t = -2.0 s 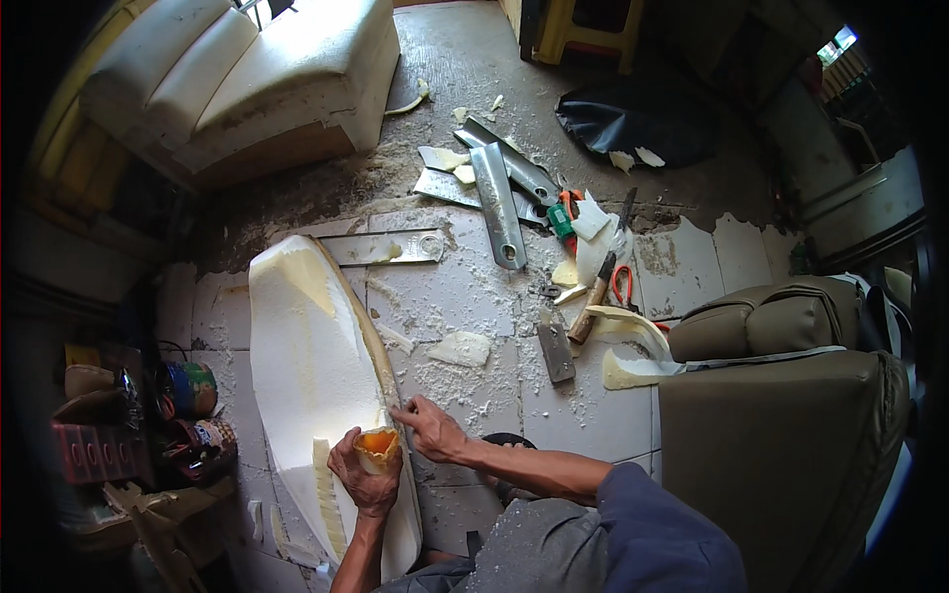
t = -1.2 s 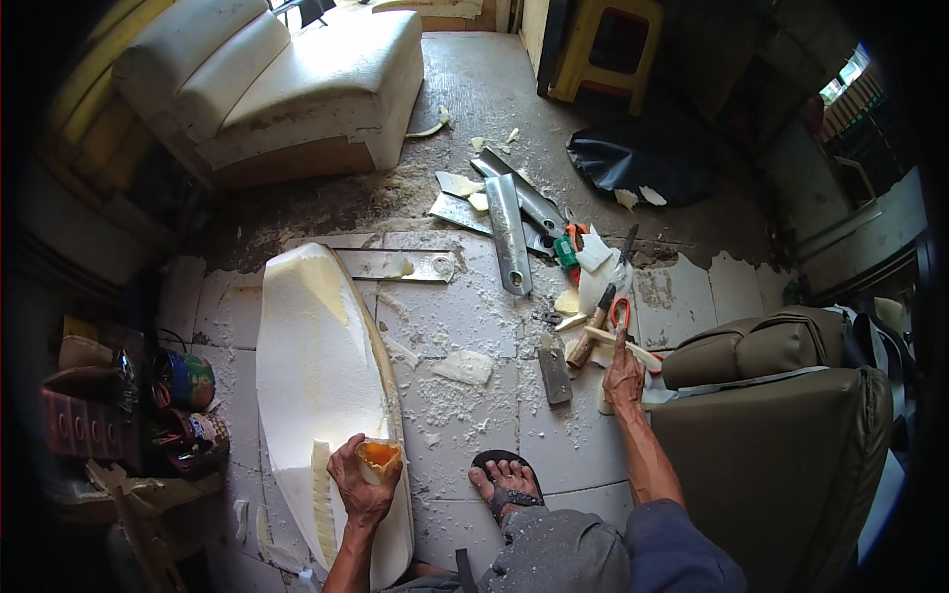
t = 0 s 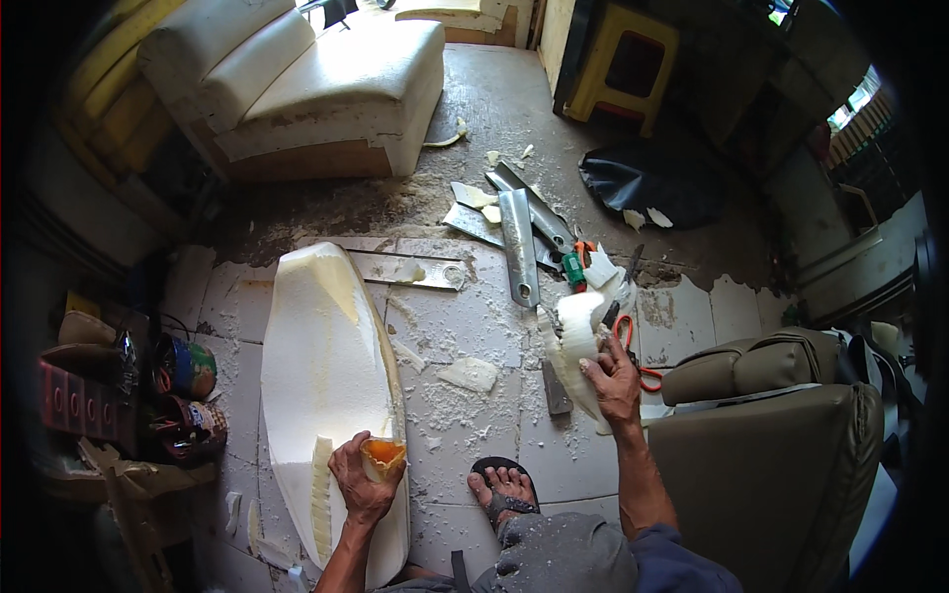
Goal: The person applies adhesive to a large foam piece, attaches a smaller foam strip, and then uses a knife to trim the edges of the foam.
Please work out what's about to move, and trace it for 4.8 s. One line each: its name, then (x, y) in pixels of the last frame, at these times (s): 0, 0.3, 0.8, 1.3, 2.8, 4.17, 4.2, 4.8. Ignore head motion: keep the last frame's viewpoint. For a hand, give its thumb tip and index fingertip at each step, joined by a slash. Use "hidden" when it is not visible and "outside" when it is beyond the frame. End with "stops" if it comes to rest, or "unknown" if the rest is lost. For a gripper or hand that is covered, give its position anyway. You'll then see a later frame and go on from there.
small cup of amber glue: (384, 458) (381, 456) (322, 375) (325, 383) stops
narrow cream foam strip: (560, 368) (525, 395) (473, 389) (444, 405) (436, 394) (396, 370) (395, 371) (391, 377)
wide curved white foam offcut: (583, 348) (553, 385) (508, 369) (483, 374) (499, 374) stops
left hand: (402, 465)/(366, 434) (398, 462)/(359, 431) (347, 384)/(301, 364) (418, 422)/(396, 401) (431, 447)/(428, 433) (417, 476)/(415, 458) stops
right hand: (581, 366)/(593, 333) (551, 395)/(570, 365) (508, 396)/(535, 351) (484, 410)/(503, 355) (445, 408)/(447, 383) (395, 358)/(393, 351) (394, 359)/(391, 351) (386, 361)/(386, 351)

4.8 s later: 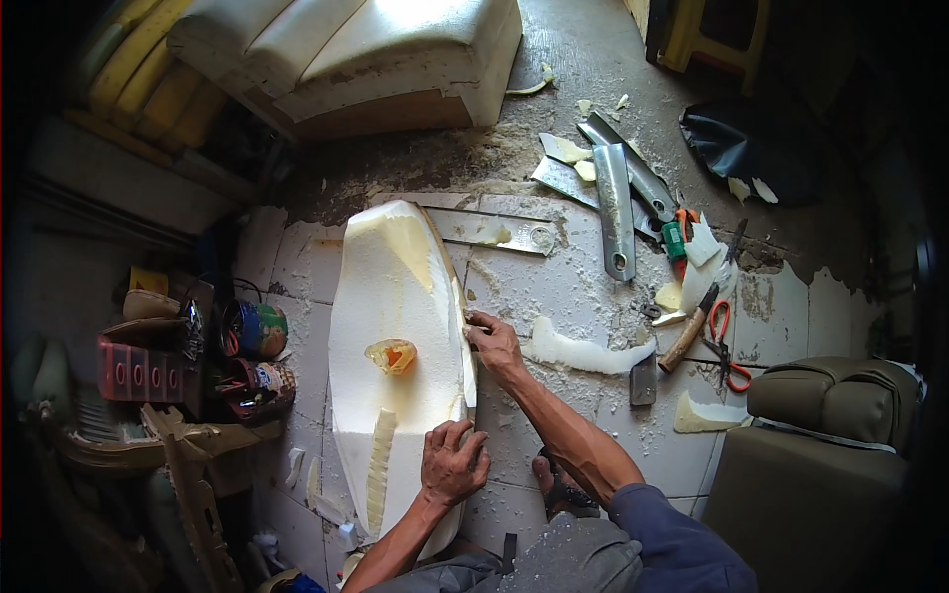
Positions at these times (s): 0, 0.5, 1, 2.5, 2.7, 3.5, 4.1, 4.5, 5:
narrow cream foam strip: (467, 348) (481, 338) (363, 420) (324, 394) (333, 361) (359, 298) (352, 305) (327, 320) (327, 320)
left hand: (482, 453)/(483, 436) (485, 449)/(485, 428) (387, 412)/(381, 394) (348, 367)/(350, 358) (350, 331)/(353, 323) (385, 286)/(381, 280) (378, 313)/(374, 297) (421, 380)/(394, 331) (416, 372)/(397, 336)
right hand: (465, 327)/(466, 315) (487, 323)/(496, 304) (433, 398)/(414, 366) (398, 327)/(351, 281) (420, 313)/(379, 263) (418, 262)/(390, 254) (418, 296)/(390, 301) (445, 324)/(405, 322) (434, 352)/(423, 353)

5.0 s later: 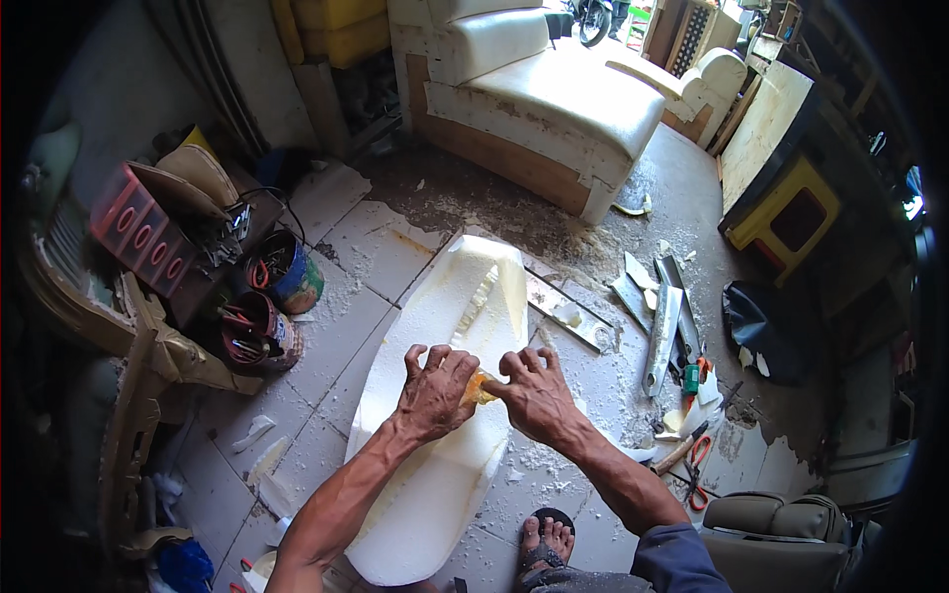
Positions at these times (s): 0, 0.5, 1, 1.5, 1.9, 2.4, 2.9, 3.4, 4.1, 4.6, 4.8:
small cup of amber glue: (476, 388) (438, 378) (426, 384) (411, 384) (406, 389) (394, 394) (391, 395) (407, 404) (390, 402) (414, 396) (408, 403)
left hand: (468, 403)/(476, 364) (435, 398)/(425, 357) (427, 408)/(405, 368) (416, 406)/(391, 367) (410, 408)/(384, 369) (400, 412)/(373, 376) (400, 411)/(373, 375) (399, 415)/(393, 382) (395, 421)/(373, 381) (418, 414)/(395, 373) (413, 421)/(388, 380)
right hand: (505, 393)/(489, 389) (512, 389)/(484, 377) (513, 302)/(496, 273) (486, 348)/(463, 329) (473, 382)/(449, 368) (473, 383)/(449, 360) (459, 399)/(433, 391) (440, 409)/(418, 401) (486, 326)/(446, 297) (479, 334)/(443, 300) (496, 345)/(463, 307)

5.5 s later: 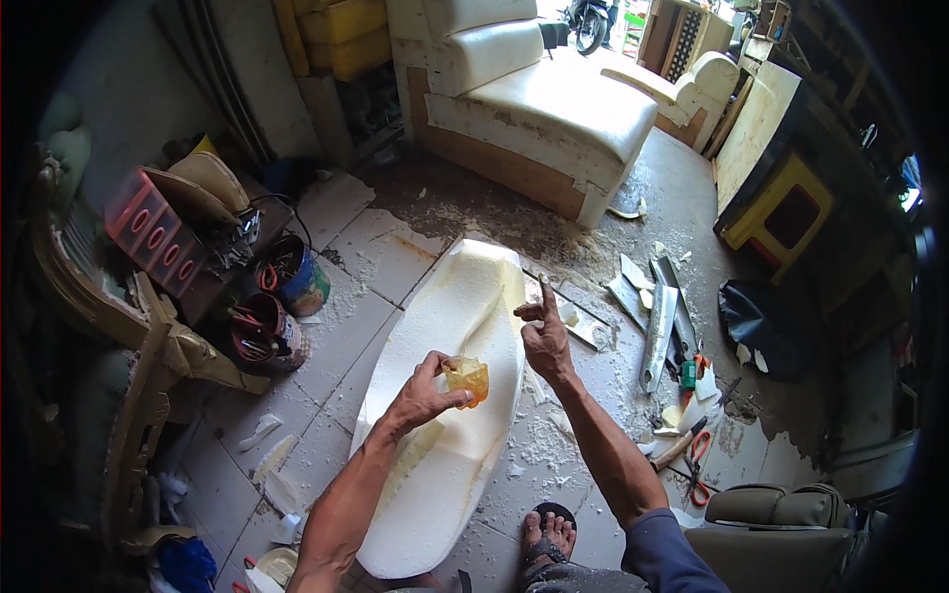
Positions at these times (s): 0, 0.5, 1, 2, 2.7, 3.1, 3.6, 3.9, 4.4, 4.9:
small cup of amber glue: (466, 381) (470, 388) (423, 376) (422, 388) (390, 383) (396, 388) (397, 392) (397, 393) (416, 409) (364, 383)
left hand: (473, 399)/(453, 368) (474, 406)/(455, 373) (426, 392)/(414, 358) (419, 404)/(415, 366) (397, 402)/(373, 363) (403, 406)/(381, 368) (402, 410)/(381, 373) (402, 411)/(381, 373) (404, 425)/(407, 387) (373, 403)/(348, 363)
right hand: (531, 331)/(542, 282) (515, 323)/(503, 296) (506, 343)/(491, 319) (467, 403)/(441, 390) (511, 328)/(501, 296) (512, 346)/(497, 316) (491, 396)/(464, 377) (487, 414)/(460, 402) (461, 420)/(429, 413) (499, 382)/(474, 370)

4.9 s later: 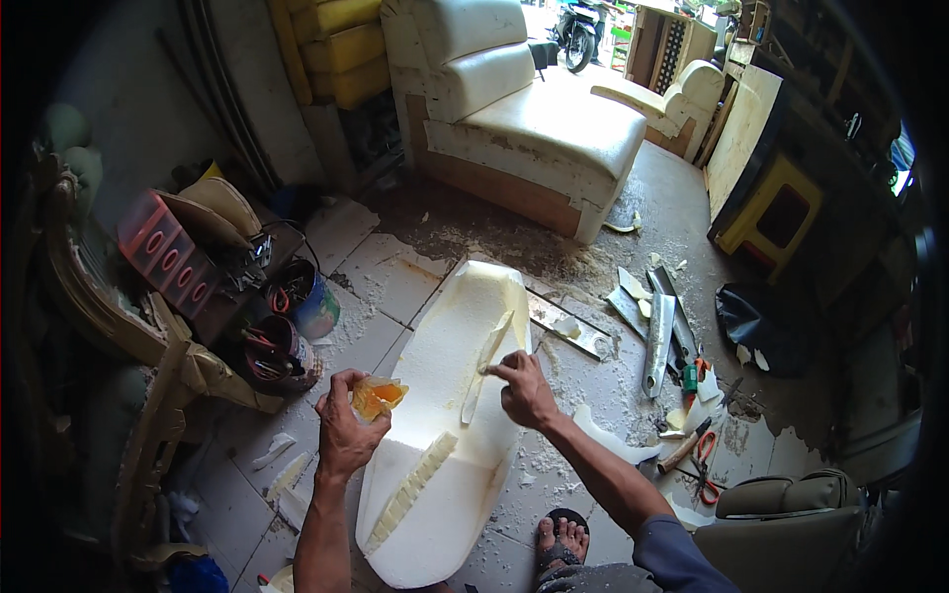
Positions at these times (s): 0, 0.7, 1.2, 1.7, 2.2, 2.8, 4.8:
small cup of amber glue: (378, 397) (396, 404) (394, 408) (398, 410) (345, 408) (345, 420) (340, 433)
narrow cream foam strip: (482, 365) (482, 365) (482, 365) (482, 365) (482, 365) (482, 365) (687, 297)
left hand: (387, 416)/(362, 379) (401, 421)/(376, 385) (398, 426)/(373, 390) (399, 427)/(374, 392) (361, 422)/(334, 394) (359, 432)/(335, 406) (339, 440)/(318, 421)
right hand: (506, 393)/(481, 383) (514, 365)/(495, 343) (522, 343)/(507, 318) (505, 378)/(482, 363) (502, 409)/(476, 392) (511, 372)/(488, 358) (693, 314)/(706, 280)

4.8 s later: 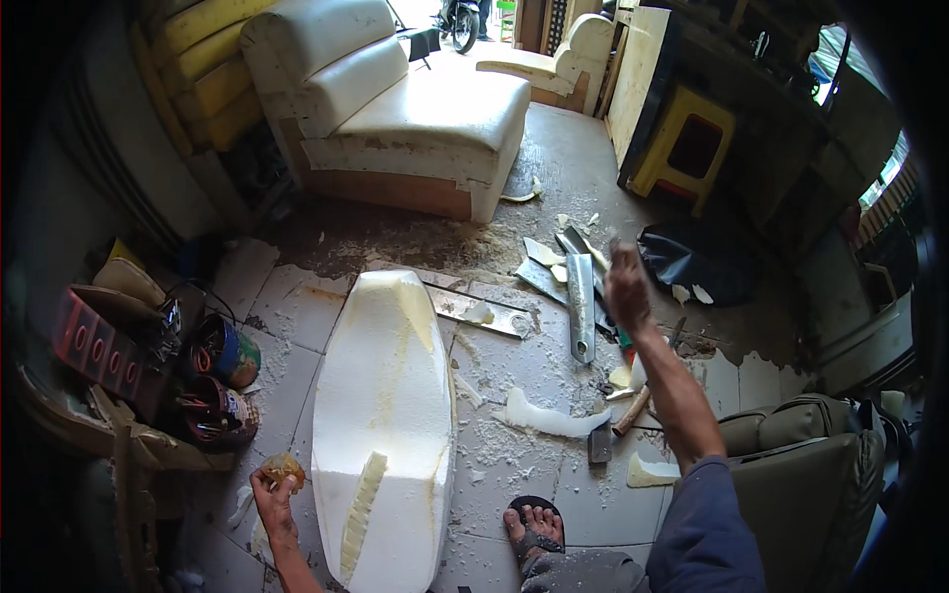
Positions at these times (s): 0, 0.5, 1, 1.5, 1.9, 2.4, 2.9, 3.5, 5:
large white foam seat: (384, 430) (384, 430) (384, 430) (384, 430) (417, 420) (430, 404) (450, 390) (439, 392) (400, 404)
small cup of amber glue: (283, 474) (279, 481) (243, 555) (235, 570) stops
ridged yellowish foam strip: (362, 511) (362, 511) (362, 511) (362, 511) (362, 511) (362, 511) (502, 446) (516, 442) (533, 394)
narrow cream foam strip: (598, 255) (579, 311) stops
left hand: (290, 480)/(268, 466) (289, 488)/(265, 476) (248, 549)/(235, 562) (289, 552)/(274, 552) (427, 523)/(428, 514) (441, 481)/(443, 470) (472, 480)/(475, 479) (409, 452)/(422, 436) (348, 519)/(314, 494)
right hand: (611, 270)/(616, 232) (572, 384)/(593, 354) (550, 445)/(571, 406) (463, 543)/(438, 516) (497, 472)/(502, 423) (512, 495)/(519, 438) (566, 450)/(576, 400) (563, 443)/(581, 391) (552, 390)/(539, 363)

